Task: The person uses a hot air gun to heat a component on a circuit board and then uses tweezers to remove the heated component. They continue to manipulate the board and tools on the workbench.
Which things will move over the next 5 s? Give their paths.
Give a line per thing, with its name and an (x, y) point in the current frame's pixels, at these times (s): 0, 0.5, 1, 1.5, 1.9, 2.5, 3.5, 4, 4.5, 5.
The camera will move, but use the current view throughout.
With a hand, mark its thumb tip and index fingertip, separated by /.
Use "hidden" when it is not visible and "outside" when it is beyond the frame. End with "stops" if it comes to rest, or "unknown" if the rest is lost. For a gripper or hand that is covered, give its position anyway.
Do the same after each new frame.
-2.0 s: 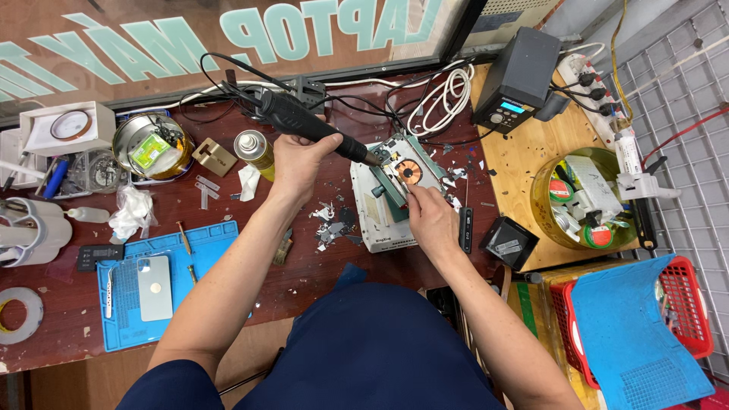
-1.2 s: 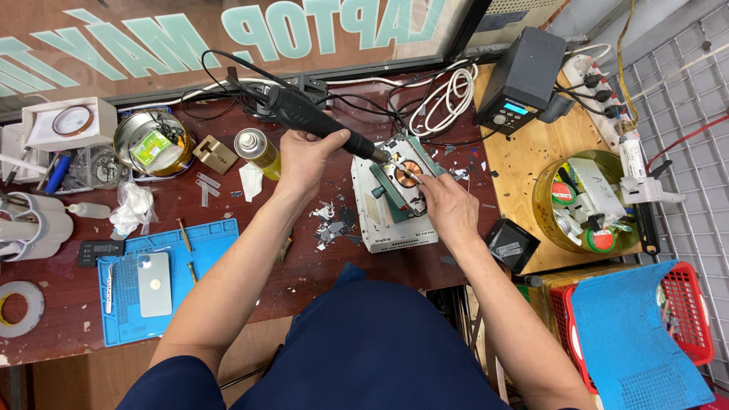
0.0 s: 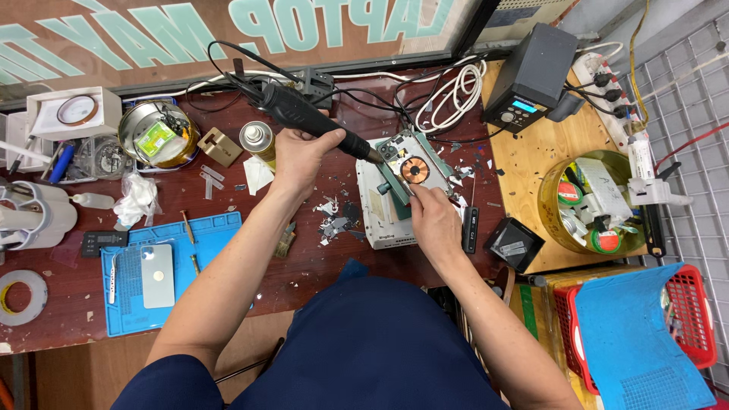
thin metal tweezers: (406, 184) (404, 184) (402, 183) (400, 187) (401, 183) (397, 185) (413, 176) (413, 176) (412, 177) (416, 170)
right hand: (413, 198)/(414, 185) (413, 199)/(413, 186) (407, 202)/(409, 189) (406, 203)/(408, 194) (408, 199)/(409, 191) (402, 198)/(404, 193) (425, 193)/(425, 179) (422, 192)/(424, 181) (423, 190)/(422, 184) (427, 185)/(429, 176)

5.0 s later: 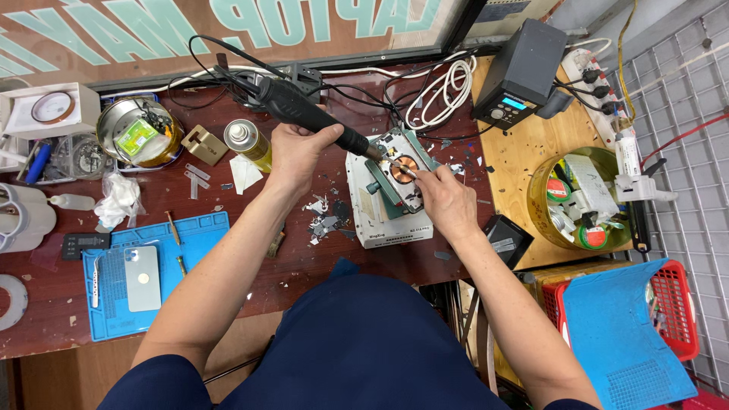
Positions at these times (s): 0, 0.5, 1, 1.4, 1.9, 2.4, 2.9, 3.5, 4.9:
black hot air gun: (308, 115) (304, 115) (298, 123) (304, 121) (303, 120) (303, 113) (313, 97) (326, 90) (324, 95)
thin metal tweezers: (406, 169) (409, 162) (401, 159) (400, 156) (399, 156) (402, 156) (404, 151) (400, 141) (401, 143)
left hand: (338, 130)/(328, 112) (334, 131)/(323, 115) (331, 132)/(316, 123) (338, 131)/(321, 118) (338, 133)/(323, 121) (337, 126)/(324, 115) (347, 112)/(330, 102) (355, 109)/(340, 100) (353, 111)/(341, 105)
right hand: (417, 183)/(419, 174) (422, 175)/(422, 167) (416, 164)/(414, 158) (418, 165)/(416, 157) (415, 164)/(415, 158) (419, 160)/(416, 154) (419, 158)/(418, 152) (419, 139)/(416, 134) (418, 141)/(417, 140)

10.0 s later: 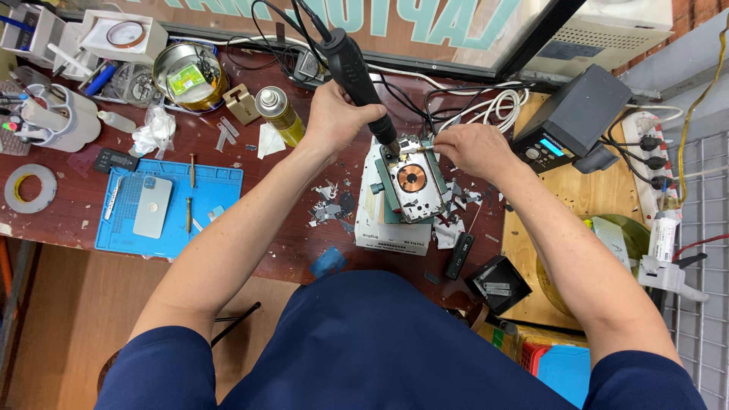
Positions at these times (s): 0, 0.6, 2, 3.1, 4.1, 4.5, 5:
right hand: (435, 148)/(439, 145) (437, 150)/(438, 146) (434, 151)/(436, 151) (432, 146)/(437, 139) (432, 148)/(438, 145) (432, 153)/(436, 153) (433, 150)/(452, 161)

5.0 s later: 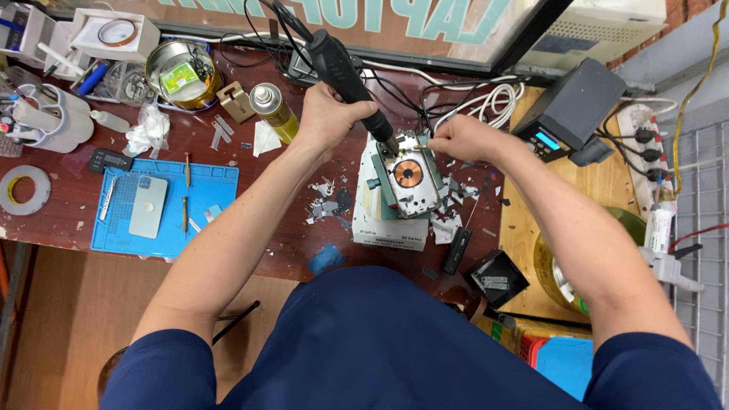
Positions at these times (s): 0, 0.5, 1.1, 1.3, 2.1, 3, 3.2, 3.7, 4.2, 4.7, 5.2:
black hot air gun: (347, 88) (311, 91) (303, 105) (302, 91) (352, 58) (350, 61) stops
left hand: (372, 108)/(364, 99) (335, 114)/(329, 94) (323, 128)/(319, 106) (324, 113)/(320, 91) (372, 87)/(368, 67) (372, 89)/(369, 67) (373, 89)/(370, 68) (375, 91)/(372, 71) (371, 88)/(367, 66) stops
right hand: (429, 146)/(448, 156) (443, 149)/(442, 145) (436, 151)/(438, 146) (434, 154)/(438, 149) (432, 157)/(435, 153) (430, 159)/(434, 155) (429, 159)/(433, 155) (433, 151)/(436, 147) stops

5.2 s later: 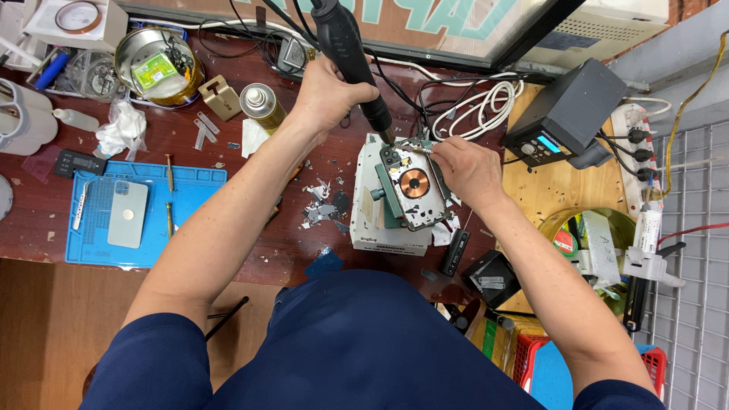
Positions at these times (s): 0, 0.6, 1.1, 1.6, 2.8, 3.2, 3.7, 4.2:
black hot air gun: (350, 64) (349, 63) (349, 64) (345, 63) (350, 65) (349, 65) (327, 80) (300, 115)
thin metal tweezers: (418, 149) (418, 147) (420, 145) (418, 150) (417, 151) (417, 152) (422, 153) (436, 165)
left hand: (373, 94)/(367, 68) (373, 94)/(369, 67) (373, 94)/(369, 68) (370, 94)/(365, 68) (374, 95)/(369, 66) (375, 95)/(370, 66) (350, 108)/(345, 86) (319, 143)/(316, 114)
right hand: (433, 155)/(436, 149) (433, 155)/(437, 155) (436, 152)/(441, 149) (434, 153)/(437, 150) (432, 157)/(437, 154) (431, 157)/(435, 154) (436, 161)/(439, 158) (448, 175)/(451, 169)

